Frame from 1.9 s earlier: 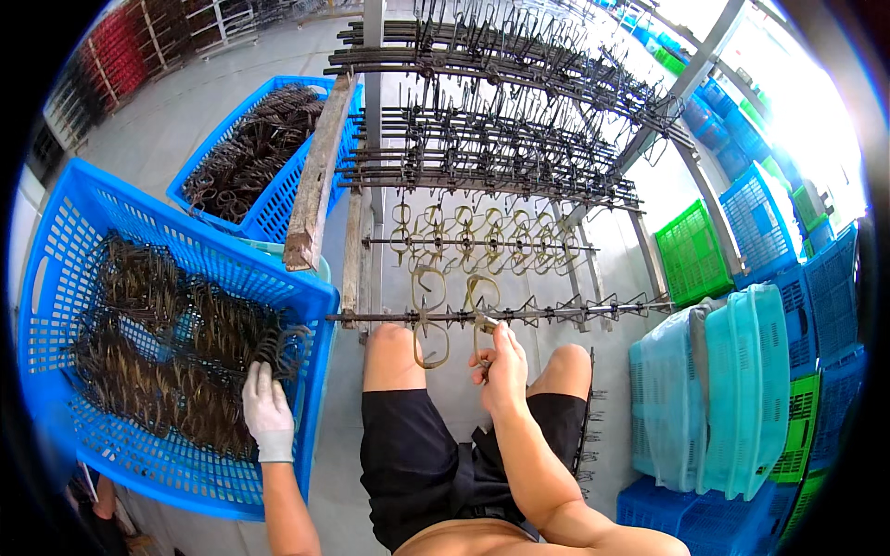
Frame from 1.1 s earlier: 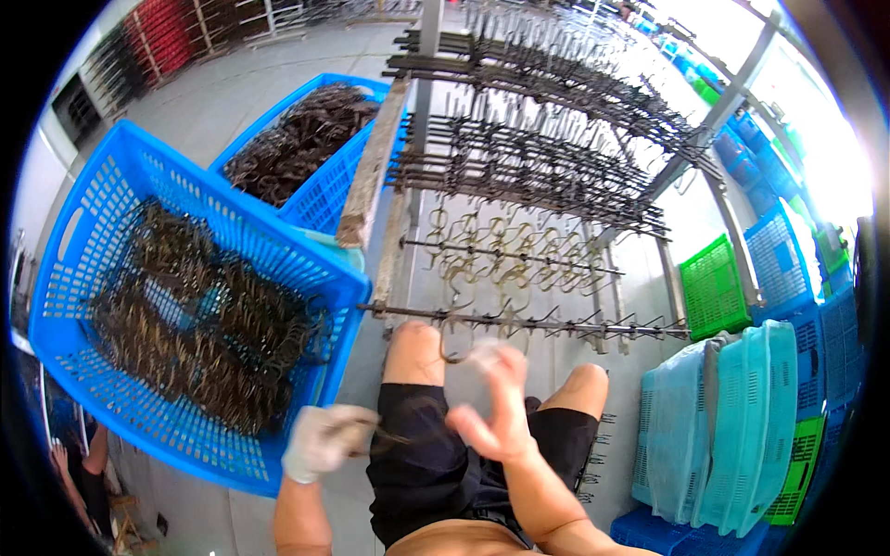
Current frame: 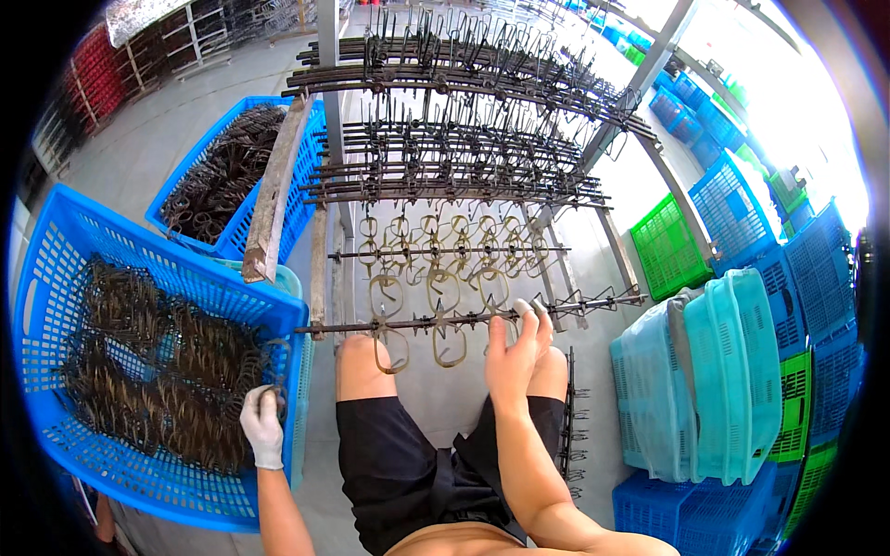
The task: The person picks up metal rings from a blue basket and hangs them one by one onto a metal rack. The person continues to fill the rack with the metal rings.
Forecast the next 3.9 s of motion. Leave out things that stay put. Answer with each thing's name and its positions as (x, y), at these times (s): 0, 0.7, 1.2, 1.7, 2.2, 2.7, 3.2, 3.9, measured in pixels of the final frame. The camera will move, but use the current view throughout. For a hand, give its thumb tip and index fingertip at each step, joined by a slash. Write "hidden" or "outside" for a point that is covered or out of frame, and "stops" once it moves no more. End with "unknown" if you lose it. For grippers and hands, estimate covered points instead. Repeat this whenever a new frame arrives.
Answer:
olive eyeglass frame: (271, 373) (382, 472) (555, 314) (544, 311) (537, 312) stops
olive eyeglass frame: hidden hidden (243, 352) (269, 375) (582, 374) (572, 308) stops
bunch of olive eyeglass frames: hidden hidden hidden hidden hidden (267, 380) (299, 431) (490, 456)
left hand: (266, 394)/(270, 389) (361, 469)/(367, 458) (237, 369)/(245, 371) (260, 396)/(268, 393) (254, 398)/(237, 380) (269, 402)/(260, 377) (277, 458)/(285, 445) (470, 464)/(465, 431)
right hand: (492, 319)/(505, 303) (403, 446)/(390, 406) (569, 329)/(572, 331) (548, 311)/(563, 303) (584, 392)/(580, 380) (588, 308)/(586, 309) (533, 359)/(548, 326) (650, 331)/(642, 314)

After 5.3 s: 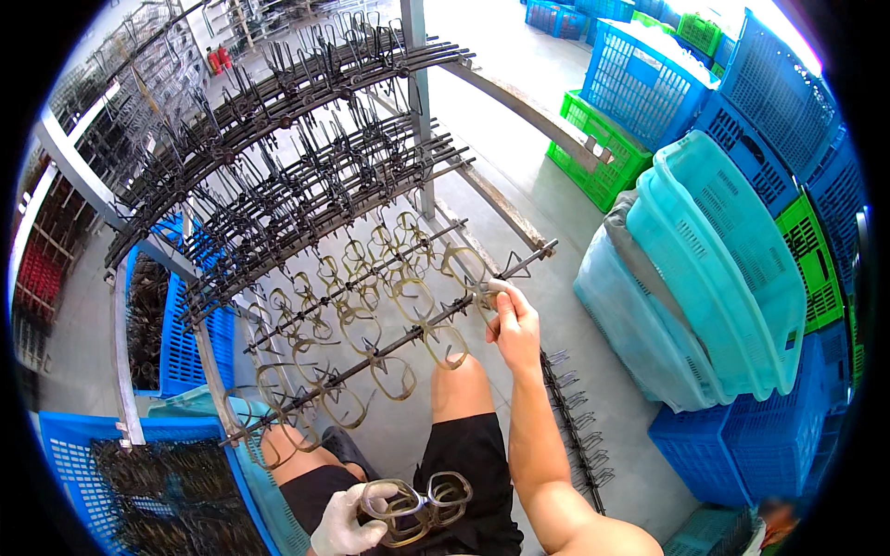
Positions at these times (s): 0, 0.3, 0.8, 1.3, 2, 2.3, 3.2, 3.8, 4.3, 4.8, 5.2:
bunch of olive eyeglass frames: (414, 506) (413, 512) (401, 514) (390, 507) (410, 522) (408, 519) (362, 486) (278, 531) (250, 532) (230, 533) (242, 525)
olive eyeglass frame: hidden hidden hidden hidden hidden hidden hidden hidden (272, 545) (267, 424) (259, 420)
left hand: (400, 540)/(398, 493) (391, 543)/(389, 490) (370, 533)/(368, 489) (365, 533)/(364, 482) (396, 529)/(396, 491) (395, 531)/(392, 494) (392, 537)/(368, 513) (245, 533)/(255, 515) (212, 509)/(229, 504) (201, 525)/(206, 511) (207, 526)/(214, 510)
right hand: (501, 293)/(489, 286) (494, 286)/(483, 285) (481, 276)/(480, 285) (419, 444)/(406, 433) (543, 269)/(534, 264) (526, 257)/(523, 254) (390, 511)/(382, 497) (325, 534)/(316, 516) (301, 541)/(306, 543) (270, 430)/(276, 426) (263, 426)/(274, 432)

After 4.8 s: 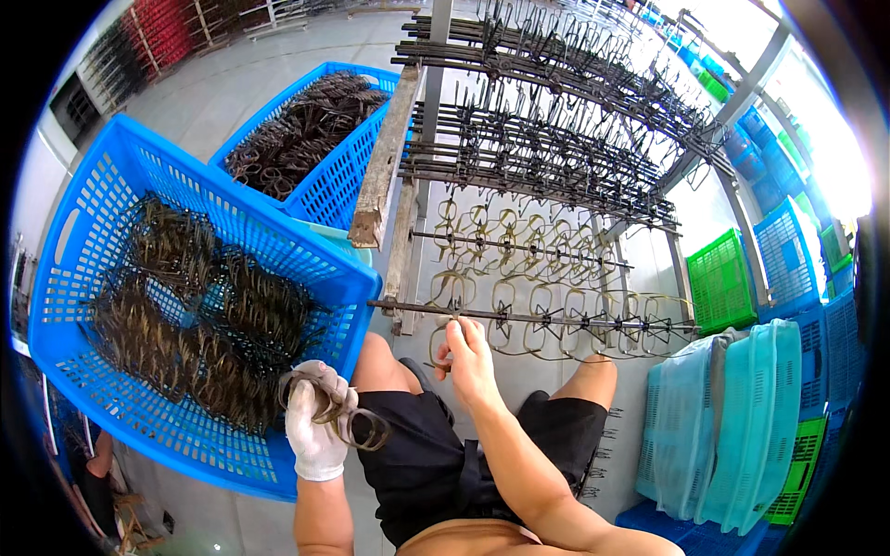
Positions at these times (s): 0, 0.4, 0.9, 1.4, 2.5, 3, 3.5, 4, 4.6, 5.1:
bunch of olive eyeglass frames: (337, 409) (352, 404) (355, 414) (377, 408) hidden hidden hidden hidden hidden hidden
olive eyeglass frame: hidden hidden hidden (534, 317) (508, 320) stops
olive eyeglass frame: hidden hidden hidden hidden (586, 418) (555, 321) stops
bunch of olive eyeglass frames: hidden hidden hidden hidden hidden (290, 336) (320, 355) (341, 360) (429, 413) (510, 426)
olive eyeglass frame: hidden hidden hidden hidden hidden hidden hidden hidden (616, 331) (590, 328)
left hand: (293, 381)/(320, 368) (291, 382)/(323, 371) (297, 387)/(330, 382) (342, 380)/(361, 354) (301, 343)/(307, 345) (280, 346)/(284, 326) (306, 349)/(313, 350) (338, 356)/(330, 350) (414, 395)/(426, 392) (460, 384)/(503, 358)
right hand: (453, 325)/(447, 323) (449, 317)/(449, 328) (442, 355)/(462, 323) (537, 364)/(531, 341) (600, 423)/(569, 397) (568, 337)/(558, 334) (565, 327)/(555, 323) (383, 407)/(394, 373) (616, 364)/(610, 343) (593, 337)/(591, 333)

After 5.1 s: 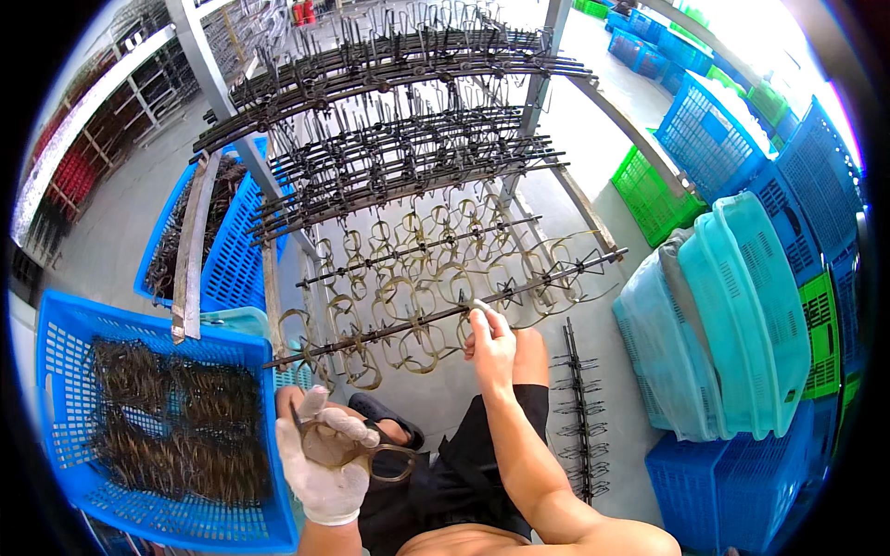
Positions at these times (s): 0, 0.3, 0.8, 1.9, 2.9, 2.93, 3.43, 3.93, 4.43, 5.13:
bunch of olive eyeglass frames: (355, 448) (438, 430) (509, 290) hidden hidden hidden hidden hidden hidden hidden
bunch of olive eyeglass frames: hidden hidden hidden hidden (335, 444) (339, 445) (364, 467) (363, 448) (346, 455) (330, 460)
left hand: (290, 422)/(320, 389) (364, 384)/(420, 366) (254, 401)/(263, 389) (266, 425)/(262, 415) (313, 456)/(318, 462) (307, 457)/(308, 469) (338, 461)/(308, 420) (325, 488)/(323, 450) (298, 450)/(325, 413) (342, 457)/(345, 438)
right hand: (476, 316)/(478, 311) (482, 434)/(457, 411) (530, 294)/(520, 298) (539, 278)/(532, 285) (366, 458)/(347, 456) (372, 457)/(351, 457) (409, 453)/(370, 462) (424, 455)/(419, 466) (409, 502)/(377, 467) (628, 325)/(609, 301)

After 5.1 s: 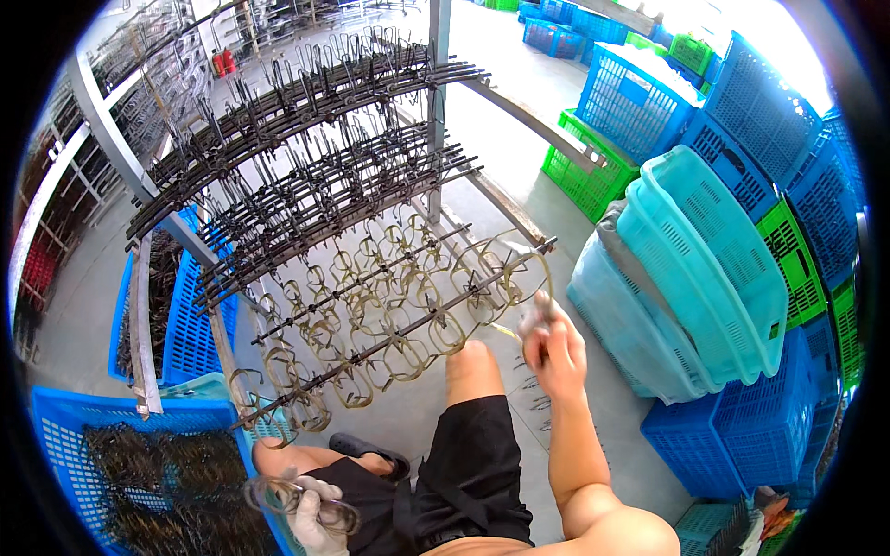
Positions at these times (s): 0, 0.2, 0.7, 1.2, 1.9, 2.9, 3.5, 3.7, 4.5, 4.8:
black metal rod with wire clips: (403, 332) (403, 332) (403, 332) (403, 332) (403, 332) (406, 326) (402, 329) (402, 328) (396, 328) outside
bunch of olive eyeglass frames: (299, 503) (283, 490) (331, 493) (370, 478) (233, 484) (241, 417) (244, 414) (241, 413) (138, 513) hidden
olive eyeglass frame: (517, 278) (480, 285) (471, 280) (482, 283) (482, 283) hidden hidden hidden hidden hidden
olive eyeglass frame: hidden hidden hidden hidden (572, 260) (506, 261) hidden hidden hidden hidden
left hand: (310, 499)/(308, 481) (285, 496)/(267, 460) (347, 512)/(321, 483) (366, 460)/(356, 435) (268, 468)/(256, 452) (251, 409)/(252, 415) (253, 409)/(254, 412) (246, 406)/(247, 410) (101, 480)/(100, 484) unknown
right hand: (556, 322)/(533, 301) (496, 287)/(485, 290) (486, 288)/(489, 280) (432, 484)/(408, 450) (601, 263)/(580, 252) (519, 257)/(516, 261) (472, 271)/(478, 270) (477, 265)/(484, 258) (654, 186)/(656, 178) (697, 49)/(698, 35)

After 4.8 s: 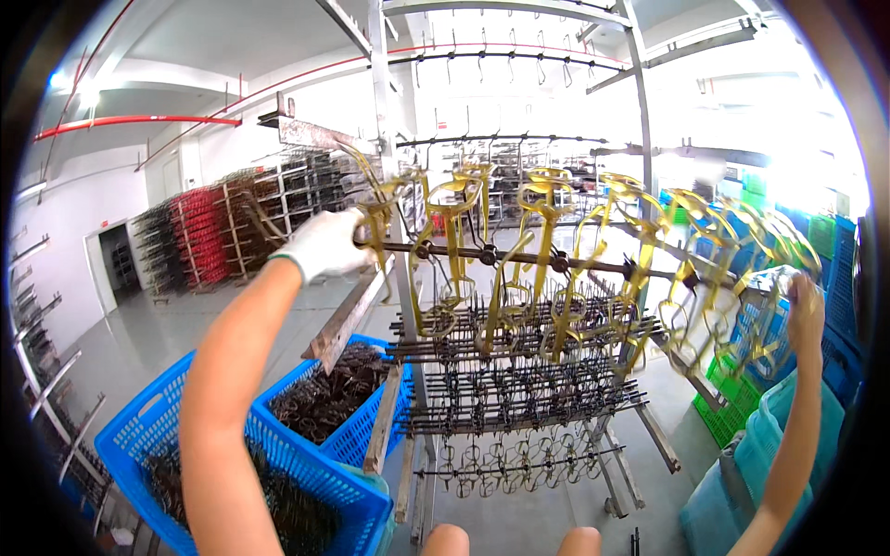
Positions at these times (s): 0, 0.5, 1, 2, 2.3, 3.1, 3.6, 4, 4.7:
black metal rod with wire clips: (577, 263) (553, 245) (564, 254) (559, 245) stops
black metal rod with wire clips: hidden hidden hidden (601, 423) (569, 423) (551, 507) (538, 513) (508, 512) (508, 512)
bunch of olive eyeglass frames: (364, 208) (378, 247) (392, 302) (425, 412) (428, 392) (422, 508) (444, 532) outside outside
left hand: (372, 260)/(353, 235) (369, 274)/(357, 264) unknown
right hand: (799, 293)/(800, 281) (701, 230)/(698, 222) (699, 243)/(696, 235) (710, 432)/(704, 432) (665, 439)/(660, 439) (675, 470)/(677, 484) (695, 469)/(689, 477) outside outside

